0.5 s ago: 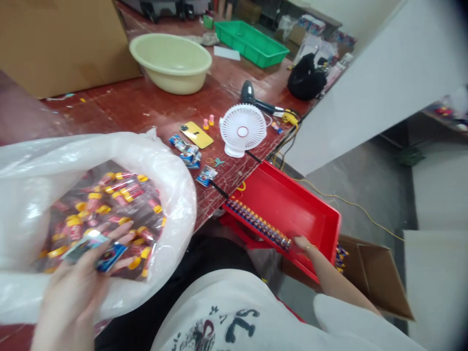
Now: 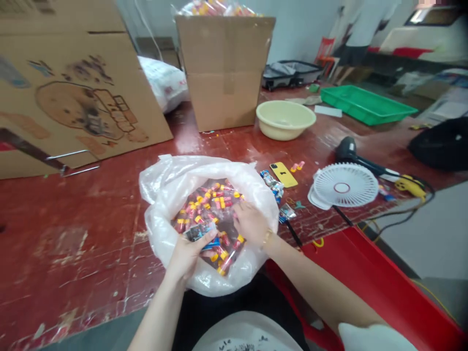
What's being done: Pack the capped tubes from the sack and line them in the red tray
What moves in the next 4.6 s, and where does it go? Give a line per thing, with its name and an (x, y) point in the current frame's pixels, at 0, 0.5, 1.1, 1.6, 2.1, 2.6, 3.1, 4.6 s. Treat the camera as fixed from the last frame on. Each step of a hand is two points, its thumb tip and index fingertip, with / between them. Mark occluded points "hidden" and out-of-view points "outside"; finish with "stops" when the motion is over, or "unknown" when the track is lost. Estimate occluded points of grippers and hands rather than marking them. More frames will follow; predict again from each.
stack of blue printed sleeves: (203, 234) (204, 232) (211, 236) (211, 235) (208, 234) (206, 233) (215, 231) (217, 225)
pink tube with yellow cap: hidden (219, 197) (222, 213) (222, 211) (233, 207) (226, 216) (234, 227) outside
left hand: (217, 230)/(215, 229) (222, 235)/(215, 233) (229, 245)/(219, 240) (227, 242)/(222, 239) (224, 235)/(223, 235) (223, 229)/(226, 230) (230, 226)/(233, 223) (226, 217)/(231, 221)
right hand: (240, 220)/(234, 218) (227, 202)/(219, 190) (225, 211)/(222, 205) (224, 214)/(224, 212) (237, 203)/(241, 200) (230, 212)/(232, 208) (227, 245)/(232, 216) (390, 350)/outside

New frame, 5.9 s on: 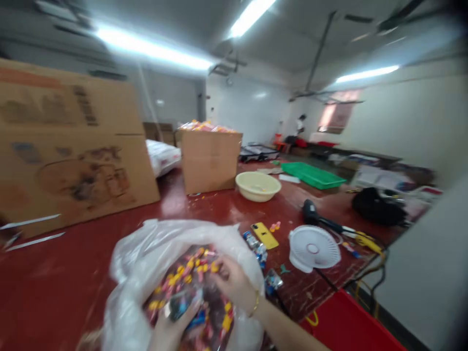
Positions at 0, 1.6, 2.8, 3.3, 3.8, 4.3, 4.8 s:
stack of blue printed sleeves: (184, 307) (189, 309) hidden hidden (195, 316) (163, 324) (171, 316)
pink tube with yellow cap: (210, 274) (202, 304) (364, 332) outside hidden hidden hidden
left hand: (202, 299)/(196, 297) (202, 294)/(207, 292) unknown
right hand: (212, 274)/(212, 270) (196, 339)/(201, 292) (363, 322)/(375, 331) outside outside (195, 276)/(184, 271) (203, 277)/(197, 278)

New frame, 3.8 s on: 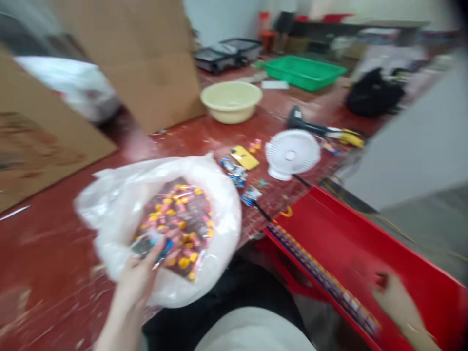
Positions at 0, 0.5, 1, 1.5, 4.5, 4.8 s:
stack of blue printed sleeves: (152, 247) (115, 264) (129, 253) (127, 254) (155, 237) (140, 245)
pink tube with yellow cap: hidden hidden (165, 214) (155, 219) (375, 316) (375, 316)
left hand: (172, 232)/(172, 229) (123, 256)/(137, 254) (134, 245)/(145, 243) (143, 249)/(143, 249) (180, 224)/(177, 223) (155, 235)/(155, 233)
right hand: (356, 268)/(355, 270) (159, 214)/(147, 212) (172, 211)/(168, 213) (159, 218)/(157, 208) (382, 278)/(379, 280) (232, 222)/(228, 217)

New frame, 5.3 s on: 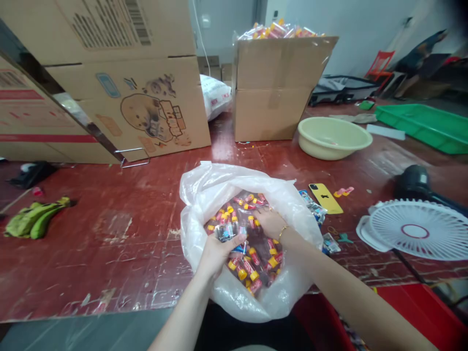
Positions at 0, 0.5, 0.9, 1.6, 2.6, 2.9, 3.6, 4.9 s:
stack of blue printed sleeves: (231, 235) (234, 238) (237, 237) (235, 240) (277, 263) (275, 260) (271, 254) (236, 233)
pink tube with yellow cap: hidden (256, 212) (254, 220) (256, 236) (312, 273) outside outside hidden
left hand: (247, 236)/(240, 233) (249, 241)/(243, 239) (254, 244)/(246, 240) (255, 242)/(251, 234) (306, 279)/(290, 257) unknown
right hand: (261, 222)/(253, 215) (259, 213)/(264, 208) (255, 219)/(258, 213) (247, 256)/(254, 228) (323, 272)/(315, 262) outside outside (261, 213)/(263, 208)

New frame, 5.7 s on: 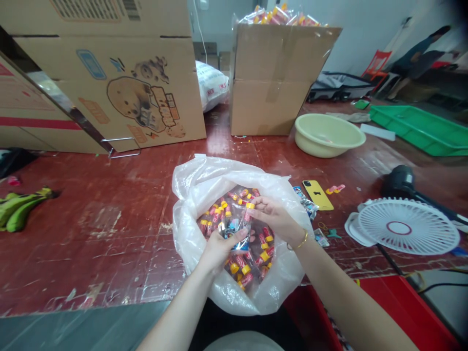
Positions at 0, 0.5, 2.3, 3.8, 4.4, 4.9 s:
stack of blue printed sleeves: (235, 232) (234, 225) (249, 236) (230, 234) (232, 234) (236, 232)
pink tube with yellow cap: (247, 214) (253, 228) outside stops
pink tube with yellow cap: hidden hidden hidden (241, 212) (243, 219) (253, 231)
left hand: (249, 230)/(246, 226) (253, 230)/(252, 227) (267, 236)/(253, 228) (244, 237)/(240, 234) (248, 243)/(242, 237) (251, 227)/(254, 227)
right hand: (248, 213)/(251, 208) (244, 246)/(252, 220) outside (247, 212)/(249, 206) (246, 217)/(250, 210) (243, 254)/(253, 224)

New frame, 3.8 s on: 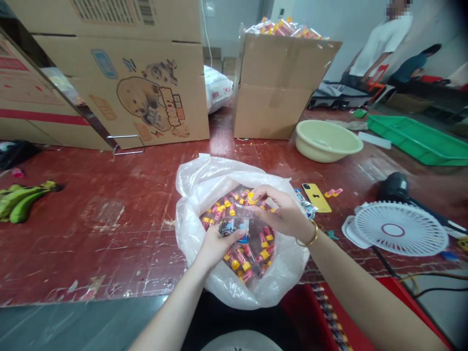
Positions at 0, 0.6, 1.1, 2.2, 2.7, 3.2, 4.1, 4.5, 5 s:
stack of blue printed sleeves: (234, 229) (236, 229) (240, 227) hidden hidden hidden (239, 228) (244, 230) (249, 230)
pink tube with yellow cap: (249, 205) (250, 212) (258, 226) outside outside outside hidden hidden hidden
pink tube with yellow cap: hidden hidden hidden hidden hidden hidden (273, 205) (257, 211) (263, 229)
left hand: (248, 232)/(244, 230) (252, 237)/(246, 232) (255, 222)/(257, 223) unknown
right hand: (253, 207)/(255, 202) (251, 211)/(254, 206) (246, 248)/(256, 220) outside unknown

